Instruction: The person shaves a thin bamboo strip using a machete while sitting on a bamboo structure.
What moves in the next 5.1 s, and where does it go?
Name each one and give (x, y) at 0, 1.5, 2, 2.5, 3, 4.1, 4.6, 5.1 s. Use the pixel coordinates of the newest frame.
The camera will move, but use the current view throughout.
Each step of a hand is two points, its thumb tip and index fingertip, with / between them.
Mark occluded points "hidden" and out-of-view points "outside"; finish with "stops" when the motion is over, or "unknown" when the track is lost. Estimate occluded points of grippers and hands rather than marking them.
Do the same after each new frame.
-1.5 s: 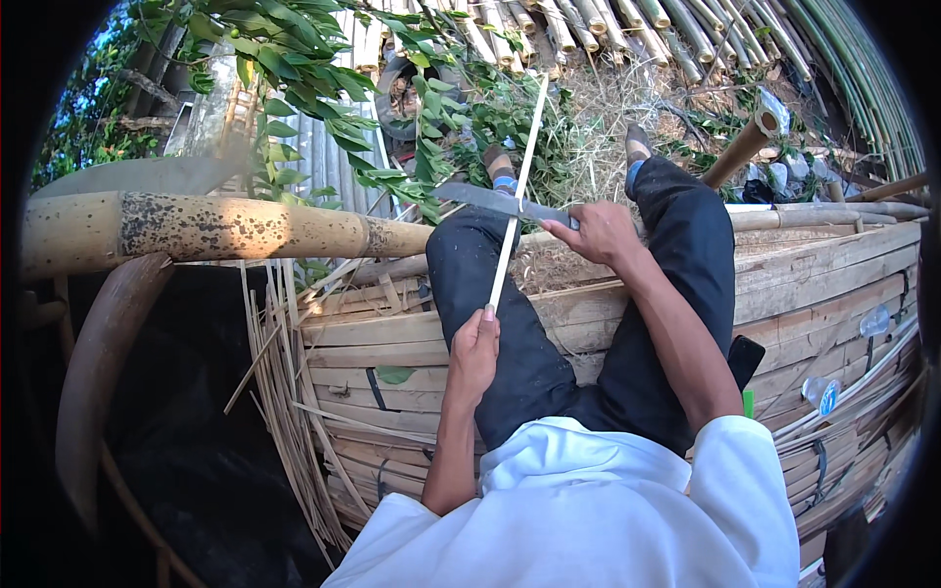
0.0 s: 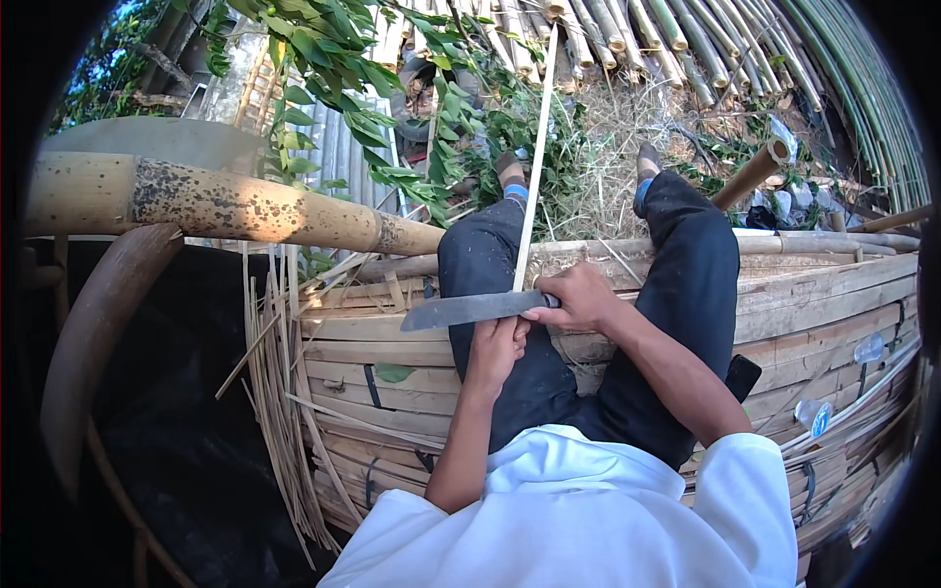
thin bamboo strip: (535, 173) (531, 194) (510, 219) (521, 208) (538, 211) (547, 238) (541, 228) (563, 225)
machete with black handle: (485, 307) (493, 292) (493, 274) (475, 327) (491, 322) (502, 316) (521, 198) (535, 238)
left hand: (514, 299)/(523, 316) (504, 301)/(514, 329) (490, 316)/(511, 337) (505, 319)/(517, 330) (520, 325)/(517, 328) (517, 355)/(510, 338) (510, 360)/(505, 347) (516, 368)/(512, 354)
right hand: (528, 312)/(546, 292) (533, 301)/(559, 286) (536, 285)/(564, 278) (516, 331)/(550, 317) (523, 330)/(562, 314) (540, 321)/(578, 301) (557, 215)/(601, 227) (582, 236)/(626, 215)

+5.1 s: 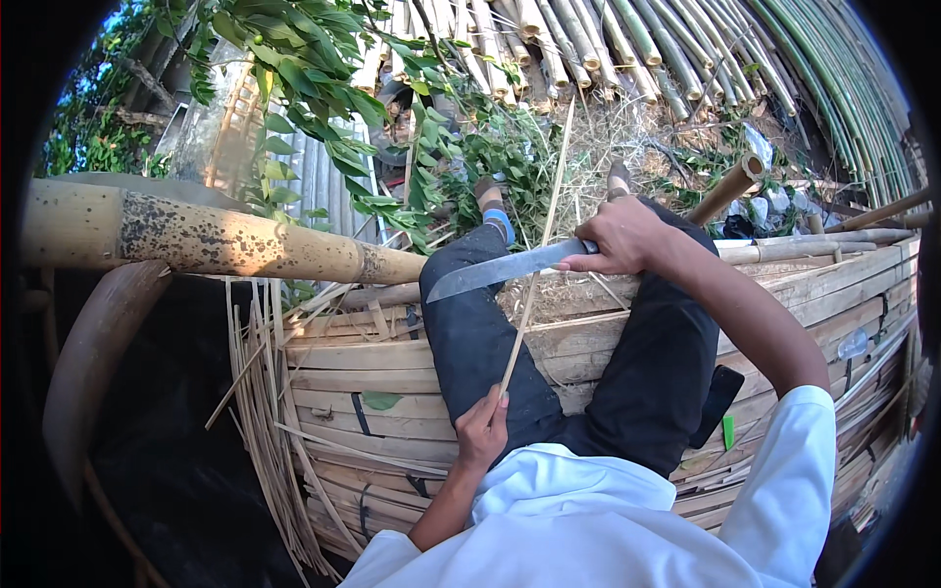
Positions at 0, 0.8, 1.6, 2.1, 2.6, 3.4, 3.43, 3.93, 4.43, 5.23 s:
thin bamboo strip: (544, 250) (530, 233) (556, 245) (477, 222) (587, 224) (578, 175) (582, 176) (530, 233) (504, 282) (491, 305)
machete with black handle: (518, 265) (540, 209) (582, 206) (581, 196) (650, 181) (690, 185) (693, 185) (506, 234) (487, 290) (568, 198)
left hand: (503, 392)/(499, 379) (513, 345)/(517, 334) (472, 300)/(474, 303) (459, 222)/(446, 217) (637, 234)/(639, 218) (615, 173)/(610, 155) (617, 170)/(612, 152) (527, 238)/(528, 238) (499, 290)/(503, 295) (479, 317)/(491, 333)
right hand: (563, 262)/(606, 238) (525, 263)/(533, 275) (552, 237)/(563, 252) (546, 237)/(535, 245) (579, 227)/(592, 222) (635, 184)/(628, 193) (637, 184)/(629, 192) (550, 259)/(557, 248) (538, 294)/(542, 277) (557, 226)/(563, 247)

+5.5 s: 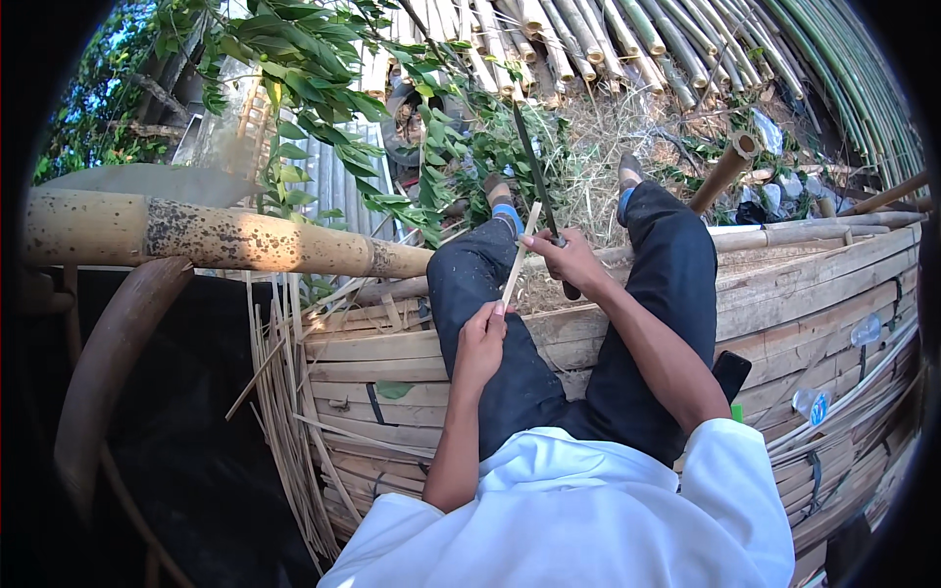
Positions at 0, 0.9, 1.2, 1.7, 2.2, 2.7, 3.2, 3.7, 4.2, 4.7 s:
thin bamboo strip: (509, 290) (509, 264) (512, 272) (495, 290) (477, 259) (496, 253) (501, 269) (504, 250) (489, 258) (481, 281)
machete with black handle: (541, 194) (472, 295) (482, 303) (554, 195) (538, 186) (472, 309) (521, 197) (484, 296) (502, 249) (528, 215)
left hand: (500, 303)/(510, 306) (495, 311)/(496, 306) (497, 313)/(498, 308) (479, 338)/(479, 330) (467, 314)/(480, 317) (477, 318)/(481, 320) (480, 328)/(479, 323) (485, 316)/(481, 301) (471, 319)/(466, 306) (454, 351)/(449, 340)
right hand: (525, 235)/(538, 254) (528, 306)/(538, 295) (538, 307)/(550, 295) (584, 227)/(597, 229) (557, 233)/(563, 232) (523, 307)/(524, 289) (554, 238)/(563, 234) (539, 291)/(543, 280) (554, 258)/(560, 247) (571, 235)/(581, 231)

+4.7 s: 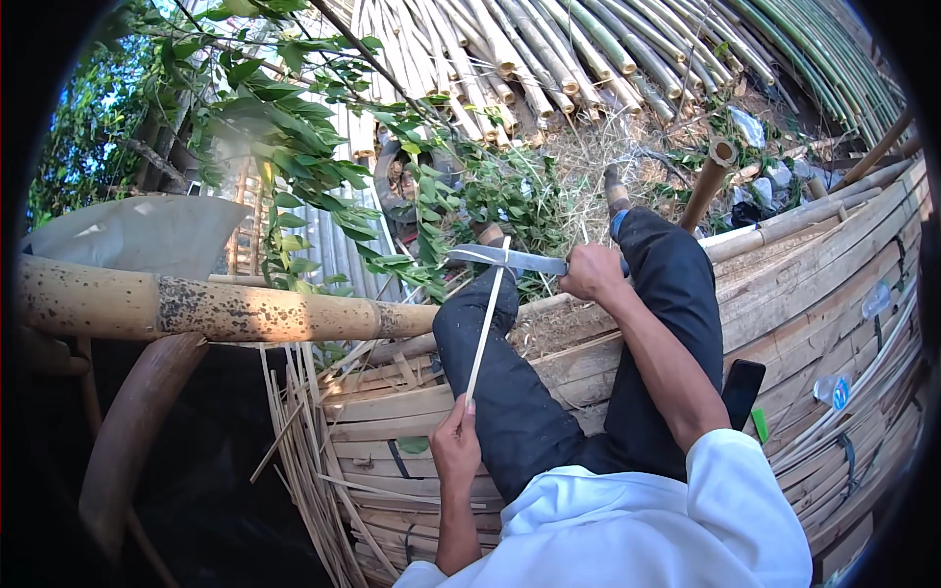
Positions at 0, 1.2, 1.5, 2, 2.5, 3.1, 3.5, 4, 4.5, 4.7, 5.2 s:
thin bamboo strip: (485, 332) (486, 342) (483, 325) (487, 306) (503, 290) (497, 304) (499, 297) (506, 303) (514, 306) (495, 295) (498, 287)
machete with black handle: (523, 260) (513, 246) (527, 218) (522, 232) (474, 368) (504, 266) (490, 331) (488, 342) (541, 213) (580, 252) (476, 333)
left hand: (467, 403)/(461, 393) (471, 403)/(464, 390) (469, 406)/(462, 394) (483, 378)/(477, 368) (492, 371)/(496, 371) (493, 382)/(499, 382) (492, 371)/(496, 370) (495, 383)/(501, 381) (497, 384)/(503, 384) (490, 374)/(497, 373) (490, 360)/(497, 357)
right hand: (568, 273)/(577, 268) (544, 286)/(552, 278) (551, 262)/(557, 261) (540, 283)/(547, 280) (528, 358)/(522, 337) (545, 295)/(547, 288) (541, 325)/(542, 313) (540, 321)/(545, 313) (557, 264)/(568, 266) (557, 252)/(562, 262) (528, 336)/(527, 320)

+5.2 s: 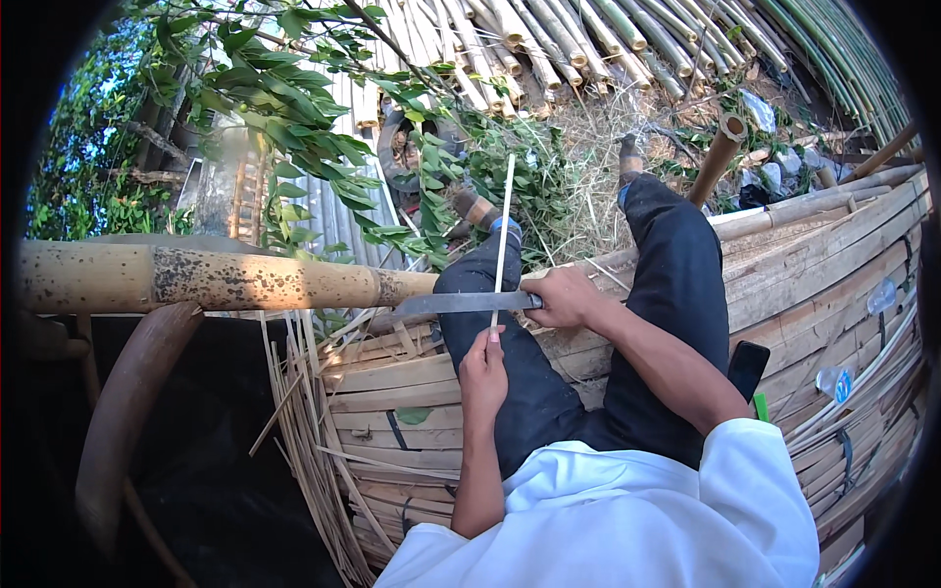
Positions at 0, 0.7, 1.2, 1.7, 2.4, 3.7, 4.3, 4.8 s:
thin bamboo strip: (501, 256) (509, 266) (518, 273) (515, 284) (533, 264) (502, 212) (512, 236) (508, 255)
machete with black handle: (478, 301) (500, 280) (524, 220) (598, 180) (583, 190) (466, 293) (478, 278) (486, 263)
left hand: (491, 330)/(499, 327) (500, 336)/(498, 332) (502, 342)/(501, 338) (494, 366)/(496, 361) (503, 343)/(509, 351) (474, 324)/(486, 341) (482, 349)/(489, 373) (481, 370)/(491, 388)
right hand: (531, 307)/(531, 290) (551, 284)/(562, 275) (567, 248)/(578, 246) (588, 207)/(601, 218) (549, 216)/(563, 230) (503, 305)/(531, 290) (516, 279)/(553, 274) (520, 281)/(558, 279)

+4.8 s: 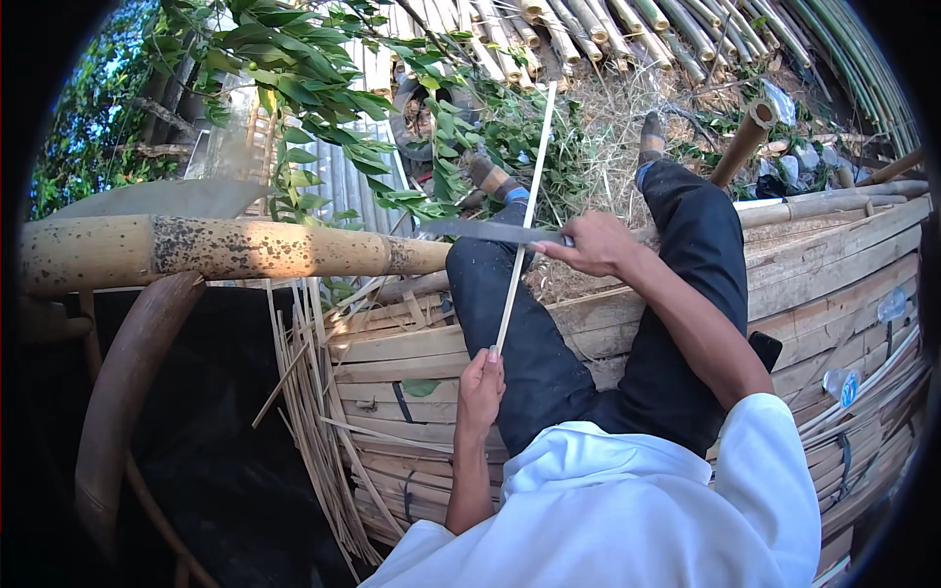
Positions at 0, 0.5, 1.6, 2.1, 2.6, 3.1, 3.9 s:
thin bamboo strip: (526, 225) (537, 247) (558, 190) (427, 241) (431, 236) (447, 222) (455, 212)
machete with black handle: (503, 232) (573, 141) (587, 161) (507, 266) (554, 246) (551, 266) (552, 240)
left hand: (493, 343)/(503, 362) (493, 357)/(500, 377) (535, 300)/(541, 317) (456, 345)/(466, 360) (461, 340)/(473, 349) (469, 333)/(479, 344) (475, 329)/(486, 340)
right hand: (539, 253)/(576, 253) (588, 166)/(601, 206) (562, 190)/(561, 207) (535, 293)/(536, 270) (552, 269)/(559, 247) (543, 276)/(549, 255) (533, 249)/(550, 240)

